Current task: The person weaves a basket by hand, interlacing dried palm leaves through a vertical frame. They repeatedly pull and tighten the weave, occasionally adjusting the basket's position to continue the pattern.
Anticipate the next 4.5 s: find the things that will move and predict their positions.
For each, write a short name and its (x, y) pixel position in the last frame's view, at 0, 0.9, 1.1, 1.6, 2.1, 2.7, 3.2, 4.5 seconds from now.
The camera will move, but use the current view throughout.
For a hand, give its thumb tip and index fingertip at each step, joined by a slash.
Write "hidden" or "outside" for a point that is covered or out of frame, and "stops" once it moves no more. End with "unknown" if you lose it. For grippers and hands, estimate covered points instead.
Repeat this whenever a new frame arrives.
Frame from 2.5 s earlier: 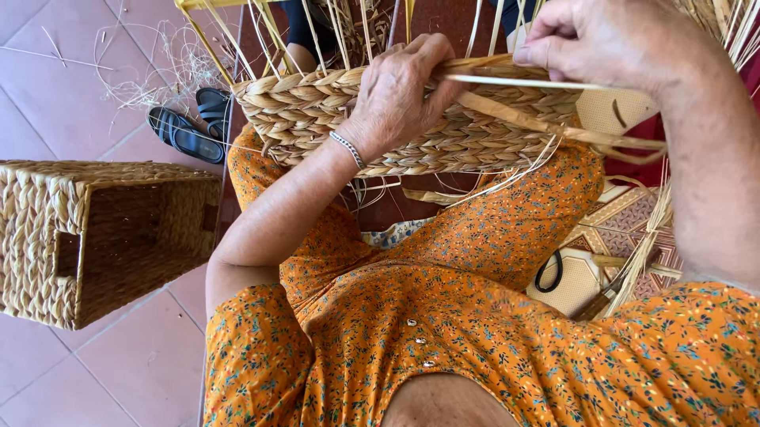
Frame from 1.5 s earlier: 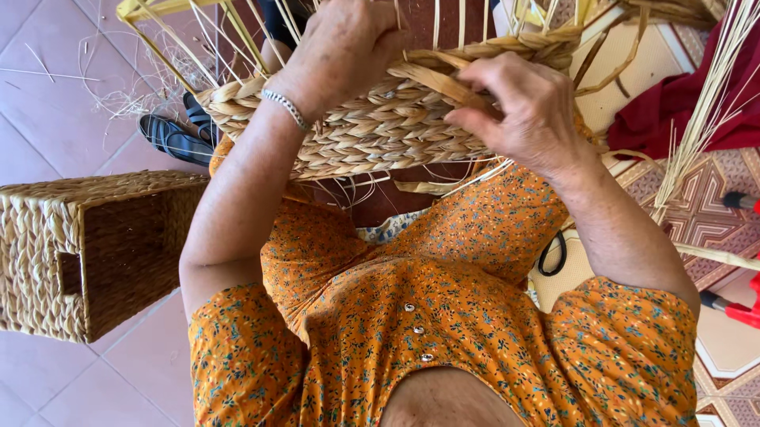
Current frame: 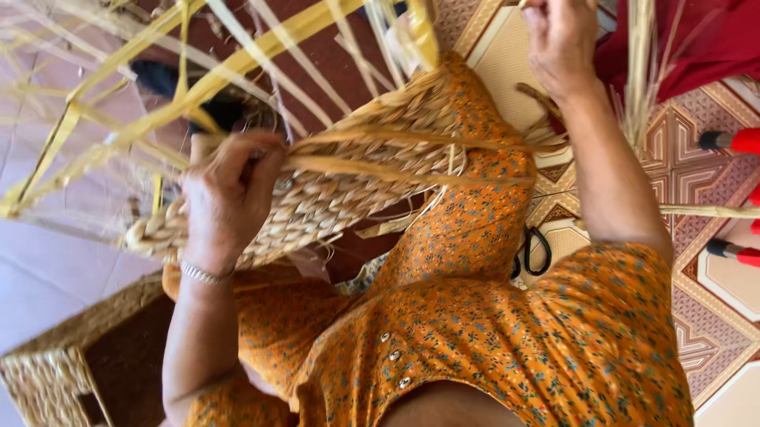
partly woven basket on frame: (309, 172) (280, 193) stops
dried palm leaf strands: (392, 160) (378, 118) (325, 136) (353, 125) (364, 120) (346, 138) (374, 134) (367, 116)
left hand: (276, 151)/(274, 148) (272, 140)/(255, 140) (268, 134)/(224, 110) (288, 151)/(290, 122) (298, 132)/(291, 120) (283, 120)/(265, 114) (301, 115)/(299, 104) (317, 112)/(296, 97)
right hand: (534, 14)/(522, 9) (294, 137)/(299, 137) (326, 155)/(333, 143) (340, 126)/(342, 117) (393, 83)/(398, 69) (349, 127)/(366, 113) (385, 141)/(390, 126) (360, 109)/(390, 83)

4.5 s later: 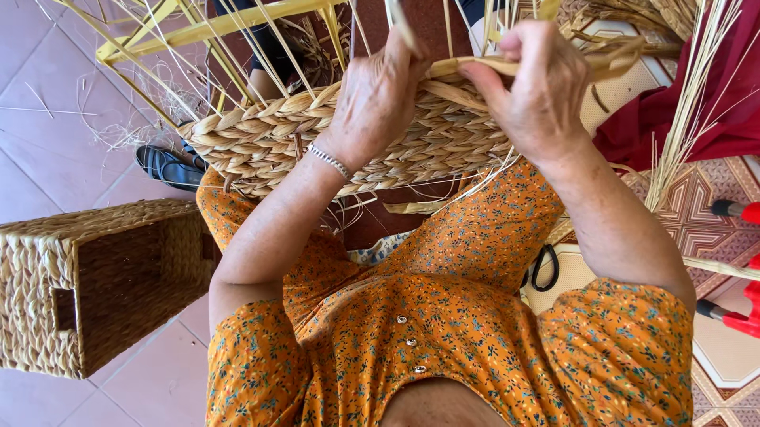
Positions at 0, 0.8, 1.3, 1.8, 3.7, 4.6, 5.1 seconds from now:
partly woven basket on frame: (362, 128) (370, 125) (363, 130) (358, 132) (387, 115) (364, 119) (350, 122)
dried palm leaf strands: (475, 74) (505, 78) (547, 82) (531, 78) (538, 80) (474, 66) (515, 69)
left hand: (424, 58)/(416, 34) (437, 71)/(454, 43) (434, 78)/(456, 28) (464, 72)/(449, 57) (444, 56)/(443, 44) (438, 40)/(427, 19) (434, 26)/outside
right hand: (467, 67)/(512, 45) (527, 103)/(566, 105) (618, 103)/(638, 99) unknown

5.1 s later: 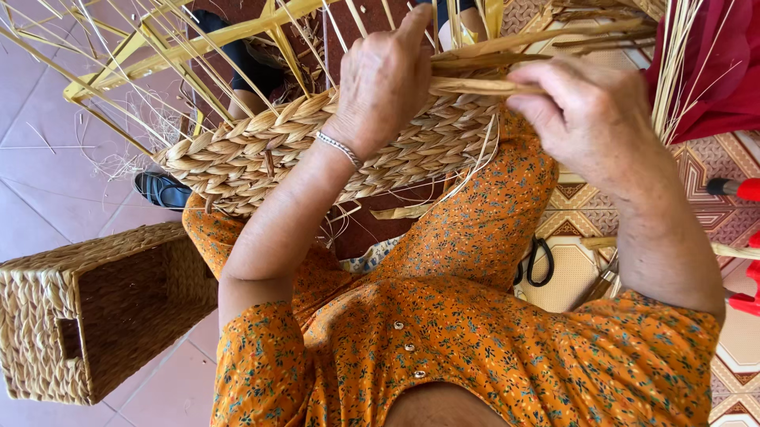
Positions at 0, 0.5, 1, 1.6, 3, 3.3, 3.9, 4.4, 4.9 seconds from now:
partly woven basket on frame: (335, 142) (337, 143) (340, 146) (336, 143) (344, 146) (352, 143) (358, 162) (361, 164) (343, 165)
dried palm leaf strands: (493, 81) (452, 61) (485, 64) (497, 70) (521, 87) (487, 149) (441, 179) (452, 183) (464, 167)
left hand: (410, 43)/(423, 17) (420, 90)/(442, 50) (434, 97)/(444, 45) (426, 69)/(431, 52) (436, 57)/(418, 48) (390, 47)/(390, 37) (340, 92)/(318, 76) (344, 101)/(325, 86) (358, 94)/(344, 73)
right hand: (510, 101)/(521, 91) (476, 58)/(492, 47) (534, 61)/(570, 43) (508, 42)/(528, 20) (563, 136)/(565, 124) (514, 243)/(517, 234) (539, 224)/(516, 208) (457, 119)/(458, 106) (455, 66)/(453, 45)

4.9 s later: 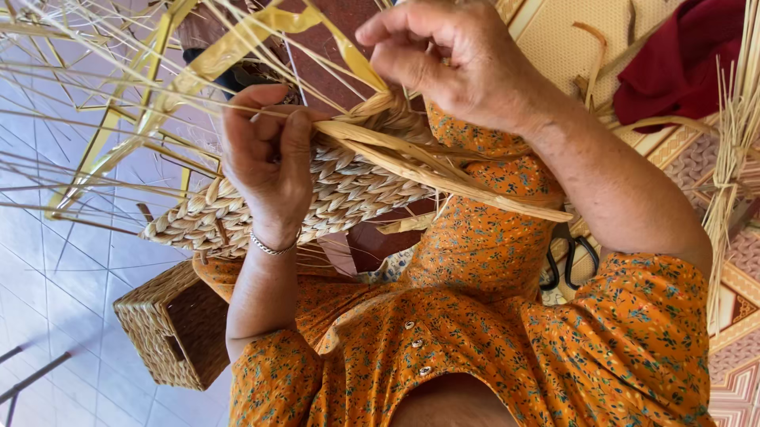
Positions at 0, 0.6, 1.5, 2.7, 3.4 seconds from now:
partly woven basket on frame: (297, 184) (291, 176) (297, 167) (286, 173) (276, 174)
dried palm leaf strands: (427, 164) (429, 150) (439, 125) (415, 89) (389, 64)
left hand: (298, 111)/(277, 94) (315, 94)/(295, 77) (323, 77)/(299, 55) (365, 28)/(350, 45) (380, 116)/(372, 60)
right hand: (382, 63)/(376, 40) (386, 70)/(409, 67) (437, 24)/(454, 32) (415, 123)/(419, 118) (440, 55)/(451, 35)

